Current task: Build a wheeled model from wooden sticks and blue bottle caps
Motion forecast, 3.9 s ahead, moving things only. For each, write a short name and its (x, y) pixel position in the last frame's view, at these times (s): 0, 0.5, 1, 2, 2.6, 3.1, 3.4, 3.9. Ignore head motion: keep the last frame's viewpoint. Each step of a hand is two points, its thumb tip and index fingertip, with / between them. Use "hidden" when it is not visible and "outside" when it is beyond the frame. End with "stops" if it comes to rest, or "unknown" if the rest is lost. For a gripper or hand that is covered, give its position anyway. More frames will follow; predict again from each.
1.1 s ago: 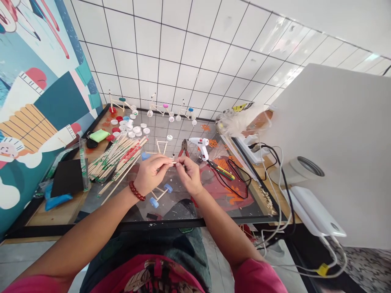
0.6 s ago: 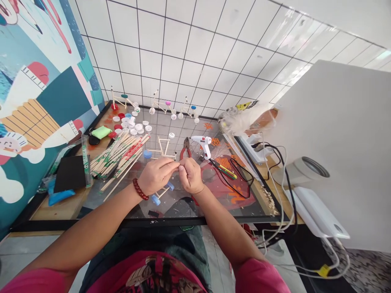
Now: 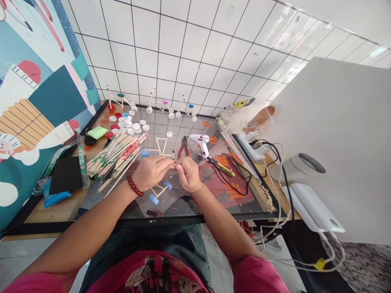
left hand: (173, 165)/(173, 165) (173, 161)/(164, 172) (174, 163)/(164, 174) (174, 169)/(165, 172) (174, 174)/(163, 184) (170, 168)/(171, 170) (172, 168)/(169, 172) (172, 168)/(166, 172)
right hand: (177, 167)/(174, 171) (169, 171)/(169, 155) (170, 168)/(170, 165) (171, 171)/(168, 169) (167, 181)/(170, 183) (171, 171)/(170, 170) (173, 170)/(170, 170) (169, 171)/(170, 174)

